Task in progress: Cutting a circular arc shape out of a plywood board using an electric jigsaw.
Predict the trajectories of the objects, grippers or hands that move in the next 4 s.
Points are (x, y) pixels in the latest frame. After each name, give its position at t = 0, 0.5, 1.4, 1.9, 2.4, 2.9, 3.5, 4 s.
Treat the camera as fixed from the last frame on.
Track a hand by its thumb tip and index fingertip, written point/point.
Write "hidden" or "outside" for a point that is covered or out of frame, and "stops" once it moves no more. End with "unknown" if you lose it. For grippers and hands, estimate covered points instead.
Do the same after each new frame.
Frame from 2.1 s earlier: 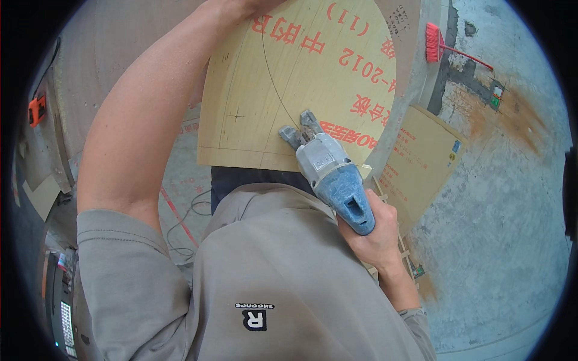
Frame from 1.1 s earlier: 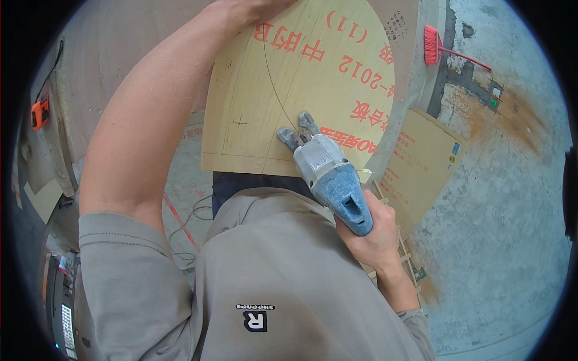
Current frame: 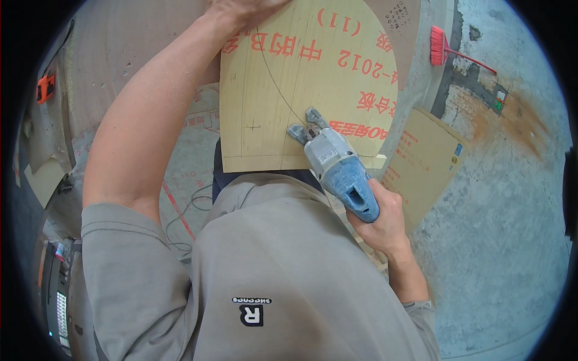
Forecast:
blue and silver electric jigsaw: (339, 166) (338, 165) (334, 161) (332, 160) (340, 165) (350, 172) (348, 172) (344, 169)
right hand: (348, 210)/(356, 195) (347, 208)/(355, 193) (343, 202)/(352, 195) (341, 204)/(349, 190) (352, 207)/(359, 197) (365, 211)/(371, 199) (359, 210)/(367, 201) (355, 207)/(364, 201)

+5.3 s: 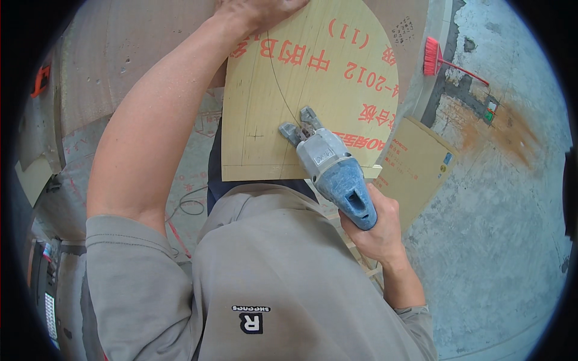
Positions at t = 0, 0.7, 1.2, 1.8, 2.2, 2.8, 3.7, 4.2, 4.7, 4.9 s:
blue and silver electric jigsaw: (334, 169) (330, 165) (331, 171) (328, 167) (327, 165) (327, 166) (350, 182) (359, 185) (354, 180) (350, 178)
right hand: (344, 212)/(352, 204) (340, 207)/(346, 196) (340, 215)/(348, 201) (337, 212)/(344, 196) (336, 212)/(344, 194) (336, 214)/(344, 197) (365, 221)/(371, 209) (373, 221)/(379, 209) (368, 215)/(373, 208) (365, 214)/(372, 208)

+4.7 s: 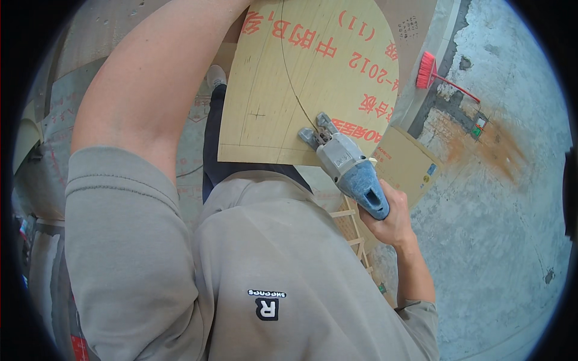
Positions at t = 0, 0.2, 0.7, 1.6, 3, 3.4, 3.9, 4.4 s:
blue and silver electric jigsaw: (350, 169) (346, 166) (343, 163) (340, 160) (340, 162) (335, 153) (334, 151) (332, 148)
right hand: (361, 206)/(368, 198) (360, 205)/(367, 197) (356, 204)/(363, 196) (353, 205)/(359, 192) (352, 204)/(355, 190) (347, 199)/(351, 186) (347, 198)/(349, 182) (344, 196)/(347, 180)

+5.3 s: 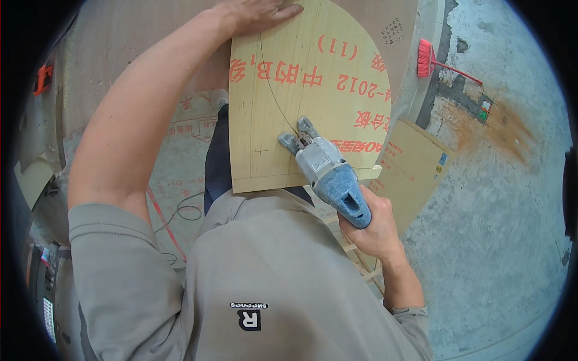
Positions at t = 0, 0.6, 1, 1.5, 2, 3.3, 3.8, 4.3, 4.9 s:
blue and silver electric jigsaw: (329, 173) (325, 171) (324, 171) (322, 169) (322, 167) (320, 169) (318, 166) (314, 164) (311, 160)
right hand: (344, 214)/(347, 203) (338, 211)/(343, 201) (336, 214)/(343, 203) (334, 210)/(341, 202) (333, 210)/(339, 201) (330, 211)/(338, 200) (325, 206)/(336, 200) (323, 205)/(333, 199) (320, 203)/(330, 195)

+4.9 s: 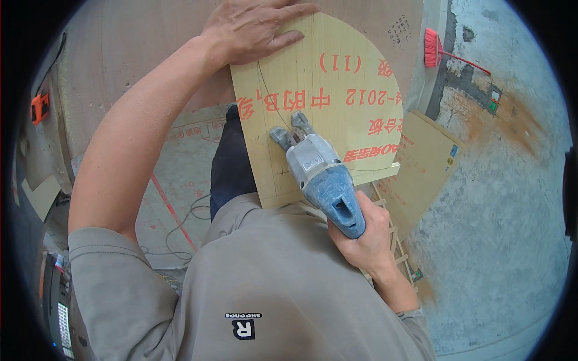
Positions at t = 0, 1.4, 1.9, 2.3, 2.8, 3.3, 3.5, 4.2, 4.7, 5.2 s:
right hand: (332, 218)/(341, 211) (332, 216)/(341, 209) (328, 216)/(338, 207) (325, 214)/(335, 205) (324, 215)/(333, 205) (323, 218)/(329, 203) (329, 222)/(332, 206) (327, 216)/(334, 202) stops

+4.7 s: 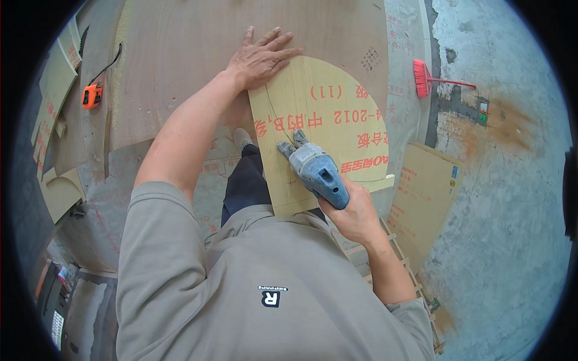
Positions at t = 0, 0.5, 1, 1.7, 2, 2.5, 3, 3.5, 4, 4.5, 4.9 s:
blue and silver electric jigsaw: (315, 169) (316, 168) (316, 167) (316, 169) (315, 168) (320, 169) (335, 145) (340, 133) stops
curved plywood board with pencilled arc: (317, 132) (317, 131) (318, 131) (319, 131) (322, 130) (321, 127) (304, 99) (303, 95) (305, 93) (297, 97) (296, 96)
right hand: (323, 198)/(329, 191) (323, 198)/(329, 190) (324, 198)/(329, 189) (324, 198)/(329, 191) (324, 201)/(326, 189) (332, 201)/(335, 186) (367, 162)/(358, 145) (373, 147)/(362, 128) (377, 144)/(368, 128) (367, 144)/(357, 127) (371, 140)/(365, 126)

